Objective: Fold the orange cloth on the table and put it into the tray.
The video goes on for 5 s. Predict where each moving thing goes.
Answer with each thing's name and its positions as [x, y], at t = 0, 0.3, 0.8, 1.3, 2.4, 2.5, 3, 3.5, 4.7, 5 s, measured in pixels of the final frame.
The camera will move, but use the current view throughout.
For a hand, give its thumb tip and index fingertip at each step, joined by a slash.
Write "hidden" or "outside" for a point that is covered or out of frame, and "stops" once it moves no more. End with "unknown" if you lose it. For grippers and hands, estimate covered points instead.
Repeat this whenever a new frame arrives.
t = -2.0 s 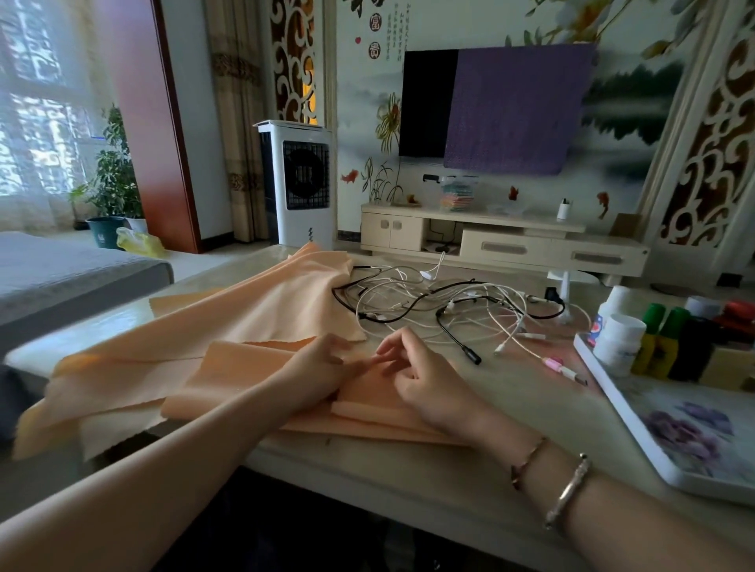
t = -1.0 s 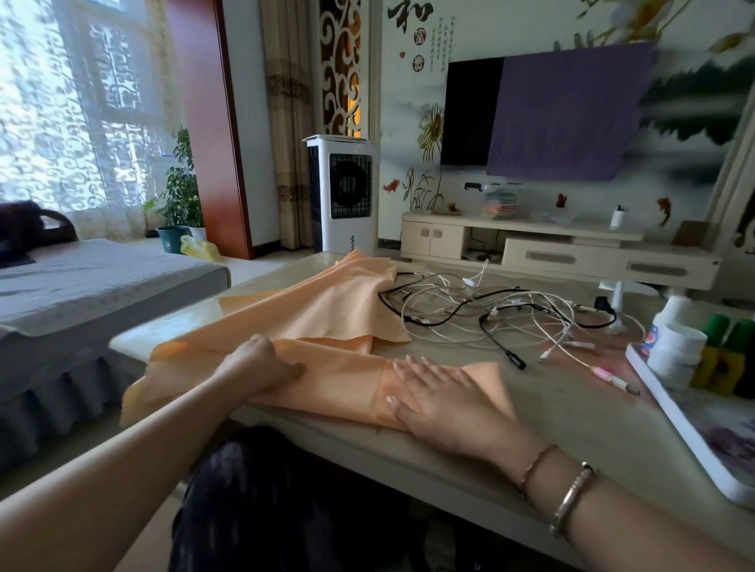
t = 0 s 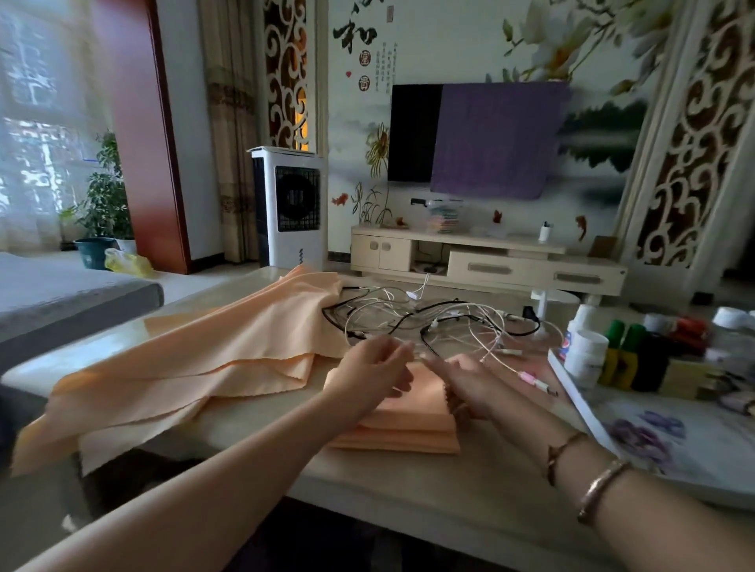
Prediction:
orange cloth: [401, 413] [405, 410] [408, 403] [555, 332] outside outside outside stops
orange cloth: [218, 336] [218, 336] [218, 336] [218, 336] [218, 336] [218, 336] [218, 336] [218, 336] [222, 348] [319, 306]
left hand: [414, 345]/[413, 359] [408, 403]/[402, 371] [418, 396]/[419, 369] [549, 315]/[564, 322] outside outside [674, 360]/[684, 372] [334, 332]/[345, 331] [329, 328]/[327, 302] [341, 340]/[343, 328]
right hand: [416, 355]/[429, 375] [432, 386]/[440, 360] [433, 384]/[445, 360] [624, 288]/[621, 284] outside outside outside/[731, 314] [401, 318]/[397, 301] [350, 285]/[343, 292] [439, 260]/[426, 224]

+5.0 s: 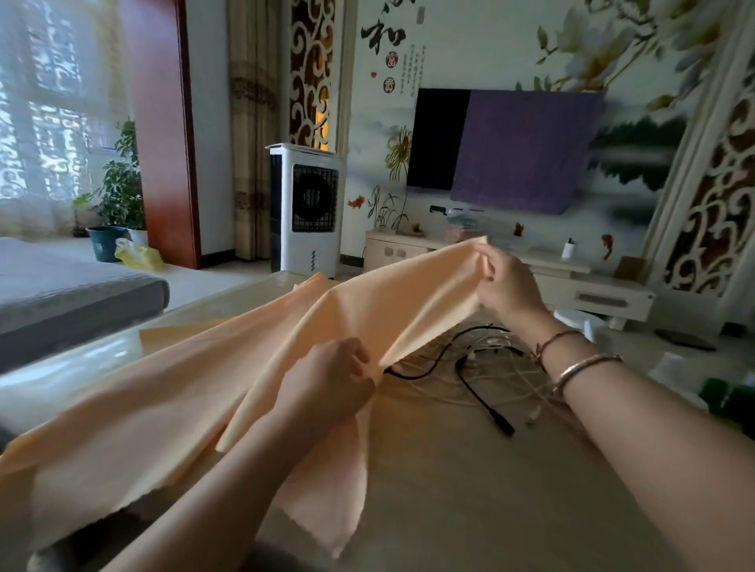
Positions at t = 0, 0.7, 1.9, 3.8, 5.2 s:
orange cloth: [348, 336] [434, 404] [489, 370] [419, 390] [429, 370]
left hand: [371, 379]/[373, 363] [507, 375]/[504, 382] [354, 343]/[374, 337] [299, 308]/[299, 318] [297, 374]/[289, 371]
right hand: [492, 285]/[477, 240] [519, 349]/[492, 369] [544, 365]/[528, 356] [527, 348]/[514, 345] [405, 373]/[389, 356]

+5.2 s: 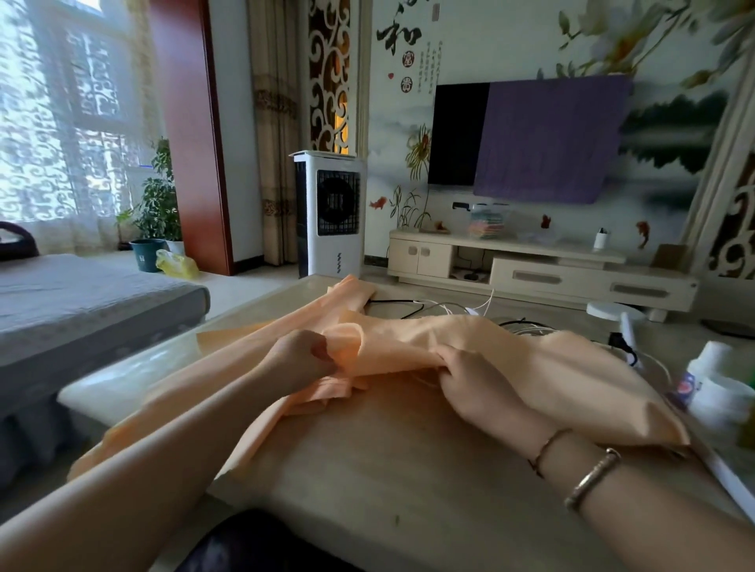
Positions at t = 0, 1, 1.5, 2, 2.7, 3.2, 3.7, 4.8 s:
orange cloth: [472, 360] [513, 352] [466, 377] [443, 381] [438, 388] stops
left hand: [341, 369]/[333, 367] [332, 279]/[352, 271] [304, 362]/[293, 378] [292, 373]/[282, 375] [444, 381]/[438, 366] [451, 392]/[435, 364] [452, 398]/[437, 366] [457, 381]/[441, 348]
right hand: [443, 367]/[425, 351] [459, 347]/[438, 342] [420, 425]/[389, 401] [402, 392]/[399, 401] [599, 394]/[609, 379] [629, 383]/[638, 378] [655, 359]/[652, 337] [564, 395]/[550, 363]

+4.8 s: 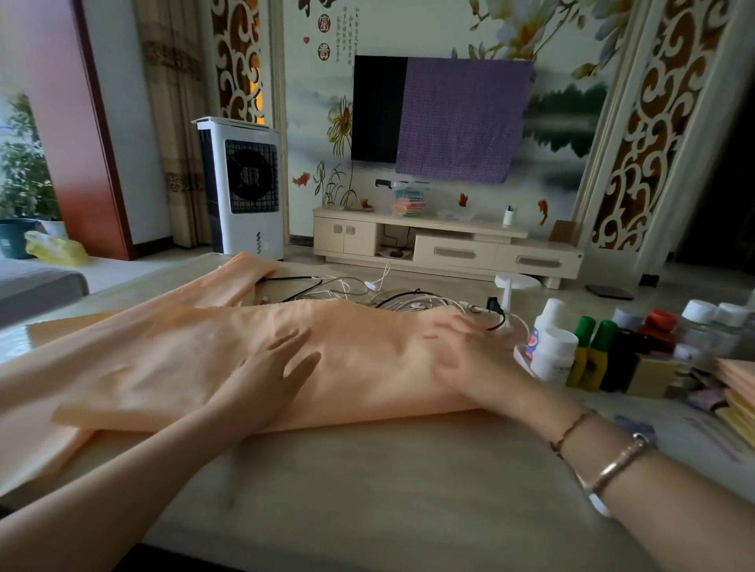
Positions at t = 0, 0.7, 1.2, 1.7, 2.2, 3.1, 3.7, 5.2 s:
orange cloth: [307, 366] [301, 356] [299, 403] [287, 405] [293, 405] [269, 406] [250, 411] [199, 410]
left hand: [322, 353]/[314, 322] [211, 389]/[245, 372] [179, 373]/[181, 402] [191, 358]/[198, 360] [185, 370]/[204, 354] [394, 430]/[377, 366] [260, 312]/[295, 347] [125, 373]/[93, 371]
right hand: [426, 357]/[417, 329] [435, 371]/[407, 370] [437, 373]/[441, 388] [380, 359]/[387, 355] [385, 363]/[392, 357] [411, 335]/[405, 324] [311, 331]/[308, 336] [246, 433]/[259, 376]

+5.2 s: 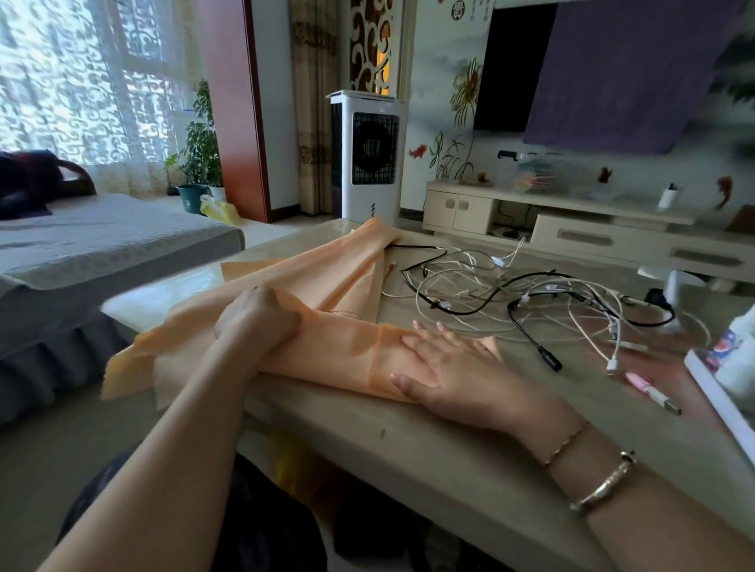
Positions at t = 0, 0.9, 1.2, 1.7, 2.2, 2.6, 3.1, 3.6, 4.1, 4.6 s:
orange cloth: [348, 351] [421, 334] [437, 351] [457, 353] [465, 357] [459, 364] [455, 365] [655, 304] outside outside
left hand: [294, 309]/[270, 305] [366, 218]/[370, 217] [357, 272]/[346, 290] [414, 307]/[429, 287] [457, 309]/[464, 287] [507, 376]/[498, 331] [495, 378]/[497, 338] [593, 330]/[612, 309] outside outside
right hand: [391, 378]/[398, 331] [466, 344]/[441, 337] [509, 310]/[488, 317] [504, 325]/[497, 317] [500, 330]/[506, 319] [508, 331]/[511, 319] [500, 328]/[516, 340] [631, 269]/[642, 268] outside outside

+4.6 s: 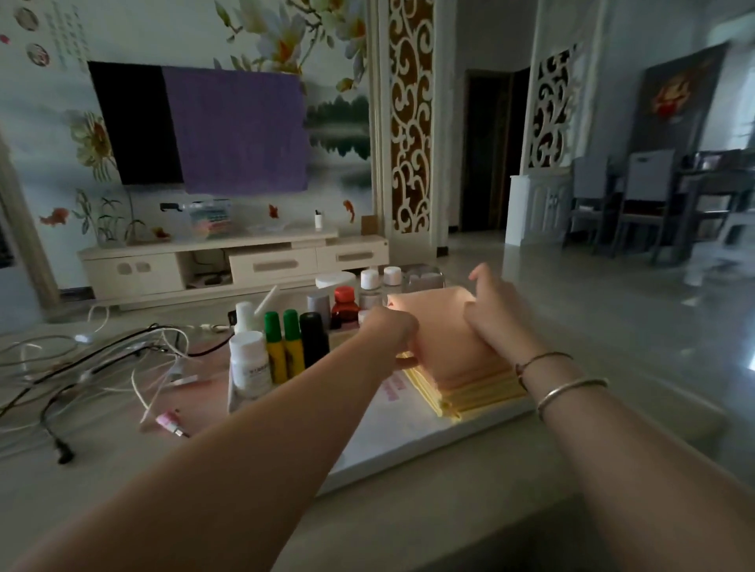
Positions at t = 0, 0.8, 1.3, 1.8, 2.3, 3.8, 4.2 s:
left hand: [414, 333]/[406, 322] [279, 358]/[288, 363] outside outside outside outside outside
right hand: [476, 303]/[472, 278] [322, 325]/[311, 300] outside outside outside outside outside

